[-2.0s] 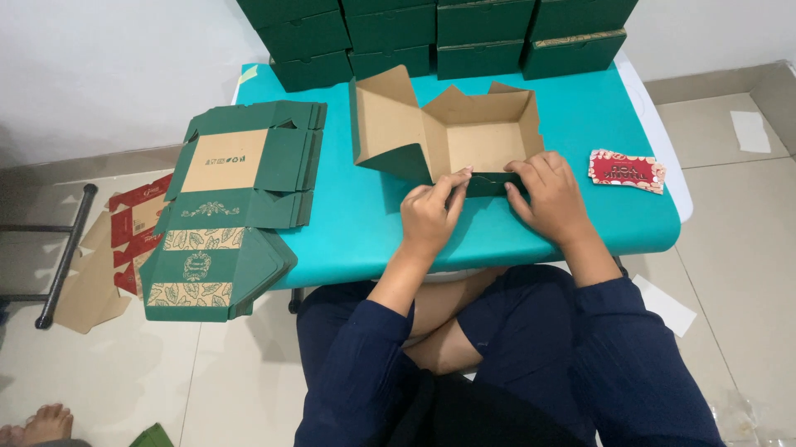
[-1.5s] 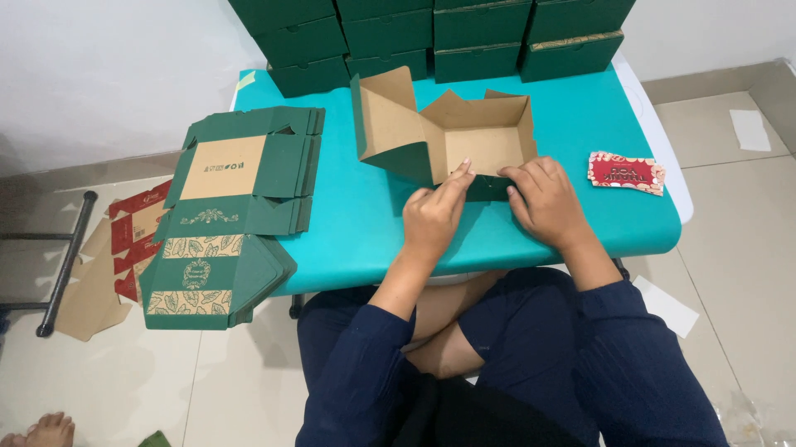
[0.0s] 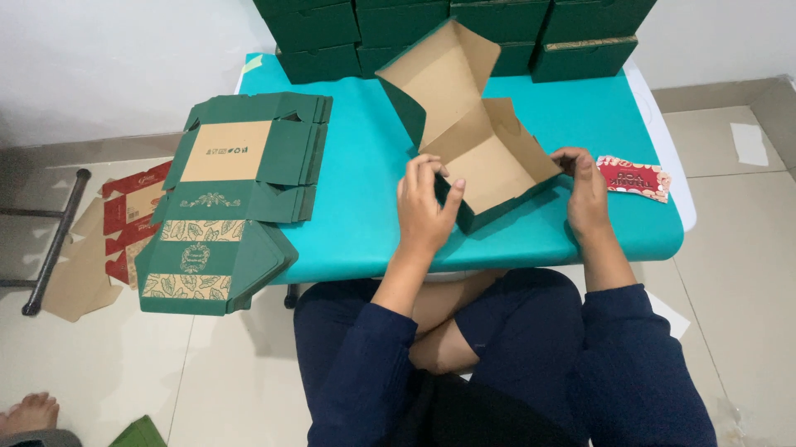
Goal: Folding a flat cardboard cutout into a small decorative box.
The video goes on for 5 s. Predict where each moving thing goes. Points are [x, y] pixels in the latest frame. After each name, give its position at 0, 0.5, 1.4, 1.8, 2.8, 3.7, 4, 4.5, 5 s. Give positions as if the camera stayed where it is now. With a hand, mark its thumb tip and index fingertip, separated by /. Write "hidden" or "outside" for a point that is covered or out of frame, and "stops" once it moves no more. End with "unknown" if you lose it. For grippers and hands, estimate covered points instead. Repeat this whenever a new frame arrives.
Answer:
green decorative cardboard box: [483, 155] [465, 139] [482, 139] [485, 143] [471, 144] [469, 144] [469, 145] [474, 162] [467, 169]
red thank-you card: [634, 180] [634, 180] [634, 180] [634, 180] [634, 180] [634, 180] [634, 180] [634, 180] [618, 173]
left hand: [465, 183]/[446, 178] [511, 219]/[478, 166] [470, 196]/[466, 186] [473, 195]/[465, 185] [449, 197]/[448, 189] [463, 195]/[473, 181] [464, 200]/[470, 184] [429, 162]/[404, 113] [445, 162]/[425, 131]
right hand: [592, 156]/[553, 155] [529, 176]/[538, 147] [520, 167]/[512, 164] [510, 169]/[504, 164] [489, 187]/[479, 175] [483, 188]/[481, 184] [479, 194]/[476, 180] [507, 164]/[519, 179] [594, 190]/[610, 155]

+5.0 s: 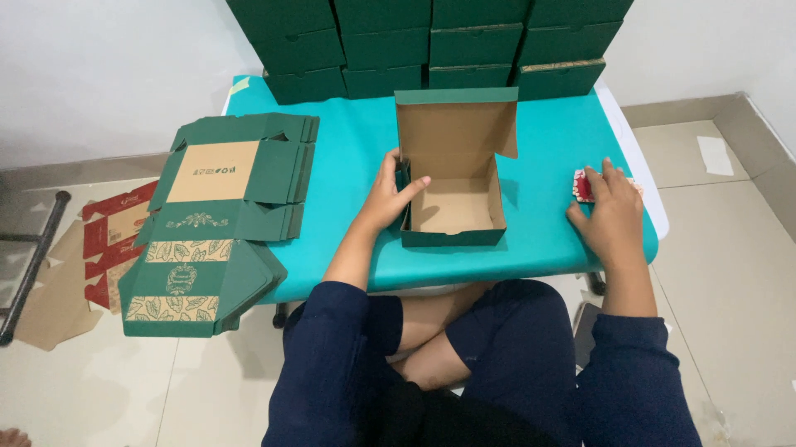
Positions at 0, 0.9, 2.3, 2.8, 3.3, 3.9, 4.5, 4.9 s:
red thank-you card: [597, 187] [601, 165] [431, 199] stops
left hand: [432, 180]/[412, 151] [403, 163]/[405, 172] [413, 185]/[397, 149] [395, 176]/[395, 143] [399, 177]/[394, 144] stops
right hand: [576, 204]/[589, 170] [618, 177]/[604, 169] [508, 158]/[519, 177] [503, 170]/[516, 190] [500, 171]/[515, 189] [503, 175]/[507, 194] [503, 173]/[506, 199] [504, 176]/[509, 202]

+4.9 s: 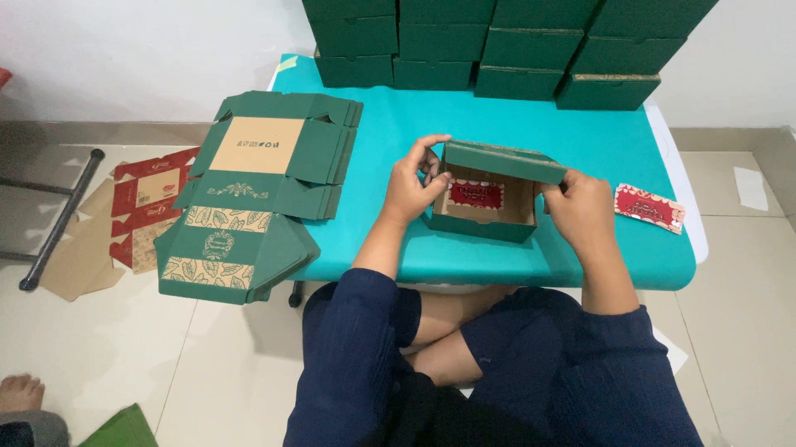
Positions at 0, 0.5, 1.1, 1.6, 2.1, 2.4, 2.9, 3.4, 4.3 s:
right hand: [550, 181]/[552, 208] [536, 198]/[552, 211] [535, 191]/[555, 209] [535, 188]/[557, 208] [545, 195]/[557, 208] [554, 203]/[562, 210] [552, 202]/[560, 210] [542, 192]/[560, 209] [536, 195]/[555, 210]

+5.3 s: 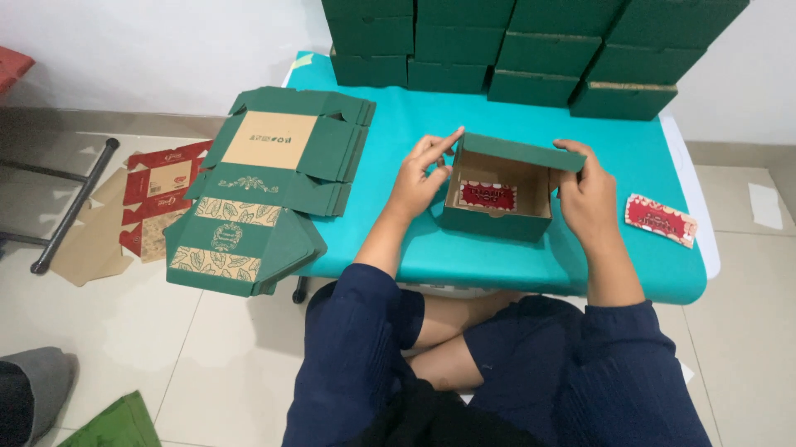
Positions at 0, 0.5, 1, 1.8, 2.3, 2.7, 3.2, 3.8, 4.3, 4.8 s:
green decorative cardboard box: [502, 186] [528, 141] [526, 147] [524, 146] stops
red thank-you card: [488, 196] [505, 153] stops
left hand: [450, 167]/[460, 134] [480, 127]/[481, 86] [473, 134]/[474, 92] [465, 141]/[467, 132] [464, 138]/[470, 133] [479, 144]/[471, 134] [473, 140]/[463, 135] [465, 134]/[456, 140] [474, 129]/[464, 134] [477, 133]/[466, 137]
right hand: [573, 164]/[557, 143] [572, 113]/[572, 95] [585, 126]/[576, 99] [576, 121]/[579, 100] [572, 119]/[576, 101] [572, 122]/[578, 102] [571, 123]/[575, 105] [572, 127]/[575, 105] [581, 118]/[573, 110] [584, 118]/[581, 110]

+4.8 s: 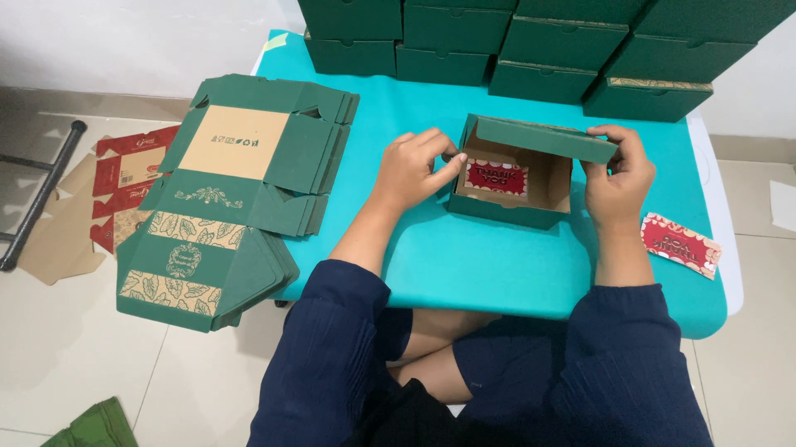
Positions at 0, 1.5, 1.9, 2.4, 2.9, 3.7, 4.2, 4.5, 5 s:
left hand: [466, 157]/[453, 159] [468, 161]/[455, 167] [466, 160]/[454, 166] [472, 164]/[457, 157] [463, 159]/[457, 155] [460, 164]/[455, 157] [463, 166]/[468, 144] [470, 166]/[462, 143] [458, 165]/[477, 148]
right hand: [595, 140]/[592, 131] [594, 152]/[595, 142] [577, 159]/[583, 149] [572, 156]/[584, 150] [576, 155]/[584, 149] [569, 145]/[583, 147] [572, 153]/[585, 146] [571, 155]/[583, 150] [558, 191]/[563, 155]

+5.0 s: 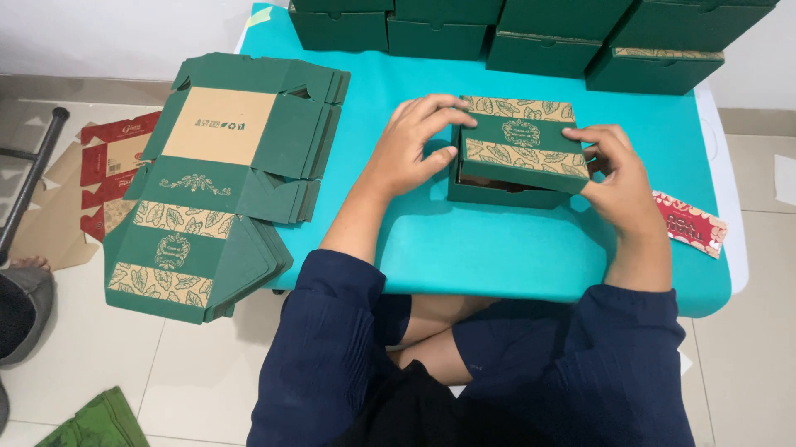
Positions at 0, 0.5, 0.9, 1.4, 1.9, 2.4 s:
green decorative cardboard box: [517, 149] [517, 149] [519, 148] [516, 145] [513, 145] [502, 133]
left hand: [454, 147]/[473, 128] [479, 181]/[475, 132] [481, 184]/[476, 134] [479, 168]/[477, 131] [483, 180]/[452, 86] [490, 182]/[442, 76]
right hand: [559, 172]/[565, 133] [562, 195]/[568, 126] [564, 184]/[564, 138] [558, 182]/[564, 131] [556, 167]/[605, 104] [520, 185]/[563, 107]

